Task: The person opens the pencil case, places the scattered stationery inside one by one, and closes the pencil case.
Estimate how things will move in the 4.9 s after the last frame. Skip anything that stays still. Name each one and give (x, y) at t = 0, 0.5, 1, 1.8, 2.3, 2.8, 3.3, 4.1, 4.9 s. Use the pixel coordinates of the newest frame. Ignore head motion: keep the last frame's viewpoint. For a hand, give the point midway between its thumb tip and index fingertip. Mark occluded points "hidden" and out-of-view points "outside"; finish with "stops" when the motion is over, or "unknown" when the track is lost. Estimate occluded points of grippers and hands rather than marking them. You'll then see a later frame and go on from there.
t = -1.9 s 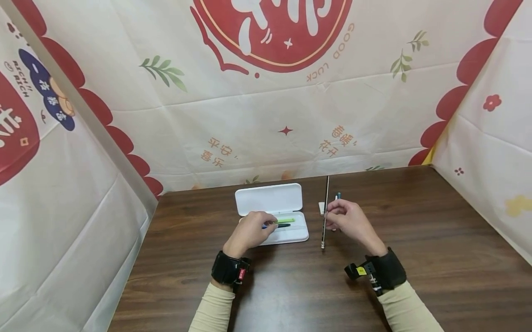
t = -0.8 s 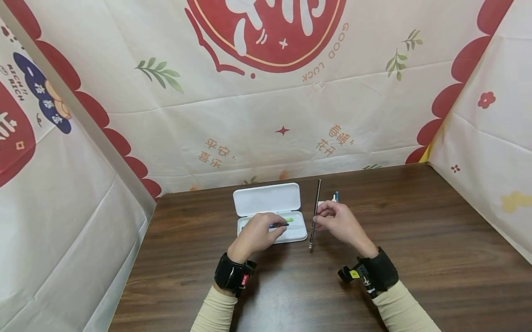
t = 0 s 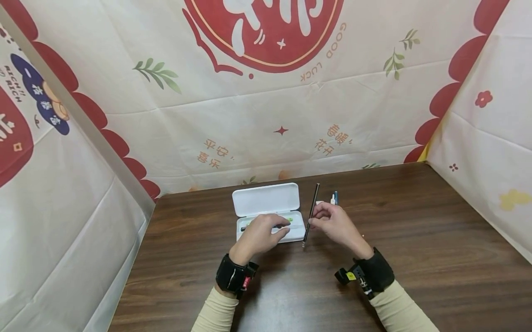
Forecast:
black pencil: (311, 216) (306, 216) (303, 217) (300, 218) (298, 220) (297, 219) (296, 219) (292, 215) (276, 209)
left hand: (298, 227) (299, 226) (300, 227) (302, 227) (302, 227) (303, 226) (303, 225) (297, 221) (283, 213)
right hand: (319, 218) (314, 221) (310, 222) (306, 223) (305, 223) (303, 223) (303, 222) (306, 221) (307, 220)

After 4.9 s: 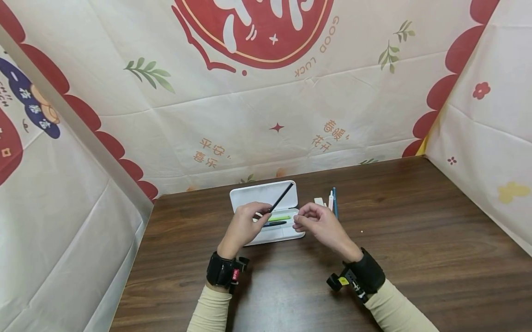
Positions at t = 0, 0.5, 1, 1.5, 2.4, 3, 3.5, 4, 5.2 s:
black pencil: (273, 207) (268, 208) (266, 208) (265, 207) (265, 211) (268, 212) (269, 216) (270, 217) (268, 221)
left hand: (280, 211) (276, 211) (274, 210) (272, 210) (272, 214) (273, 216) (274, 219) (273, 222) (267, 225)
right hand: (305, 218) (306, 217) (306, 216) (305, 216) (308, 216) (318, 207) stops

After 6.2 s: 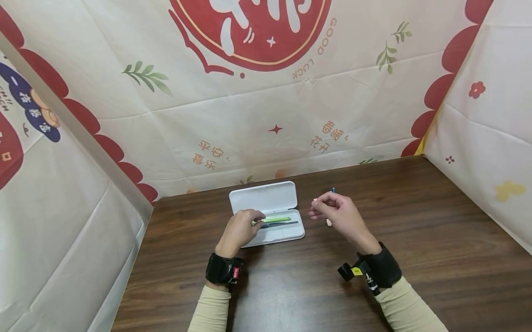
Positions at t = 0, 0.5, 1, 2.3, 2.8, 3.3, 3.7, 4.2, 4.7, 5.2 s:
teal-blue pencil: (333, 190) (333, 190) (333, 190) (333, 190) (333, 190) (333, 190) (333, 190) (333, 190) (333, 190) (316, 210)
right hand: (322, 205) (323, 204) (324, 204) (341, 201) (342, 202) (344, 203) (344, 204) (343, 205) stops

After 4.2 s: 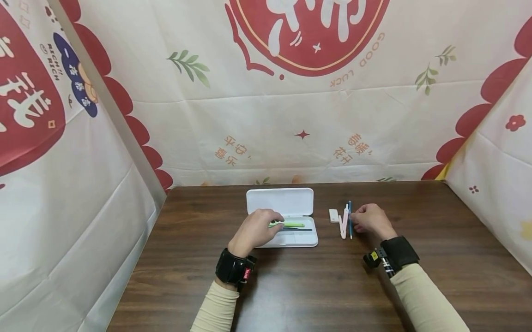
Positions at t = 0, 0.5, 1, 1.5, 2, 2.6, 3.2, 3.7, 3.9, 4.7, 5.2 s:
teal-blue pencil: (350, 219) (350, 219) (349, 220) (350, 222) (352, 221) (349, 217) (342, 214) (345, 214) (350, 213) (363, 211) (372, 212)
left hand: (292, 224) (293, 225) (293, 225) (294, 226) (294, 226) (296, 228) (298, 228) (299, 228) stops
right hand: (361, 218) (360, 219) (360, 222) (361, 223) (360, 222) (357, 217) (349, 213) stops

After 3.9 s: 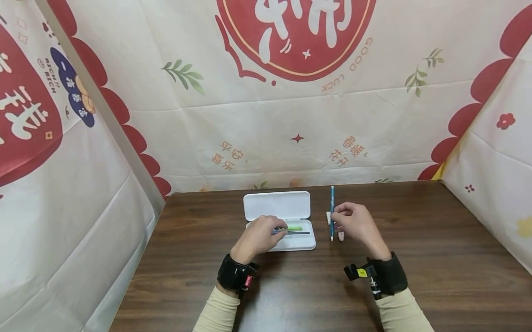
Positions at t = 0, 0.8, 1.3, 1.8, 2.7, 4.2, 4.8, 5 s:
teal-blue pencil: (332, 213) (334, 212) (334, 212) (332, 212) (327, 214) (319, 215) (314, 218) (311, 220)
right hand: (342, 214) (343, 214) (343, 214) (342, 215) (337, 217) (328, 220) (324, 223) (320, 225)

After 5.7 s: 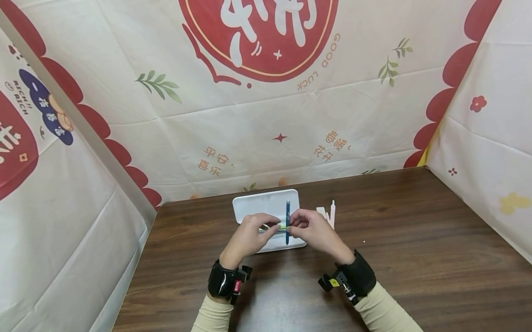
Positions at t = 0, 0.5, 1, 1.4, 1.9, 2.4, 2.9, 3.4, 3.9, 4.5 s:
teal-blue pencil: (288, 223) (284, 224) (282, 225) (281, 225) (280, 224) (277, 223) (275, 221) (271, 217) (267, 217) (268, 221)
left hand: (289, 225) (290, 225) (290, 224) (292, 225) (292, 224) (289, 223) (287, 222) (284, 216) (281, 216) (280, 221)
right hand: (296, 227) (293, 229) (290, 230) (289, 230) (288, 229) (298, 222) (313, 212) (318, 208) stops

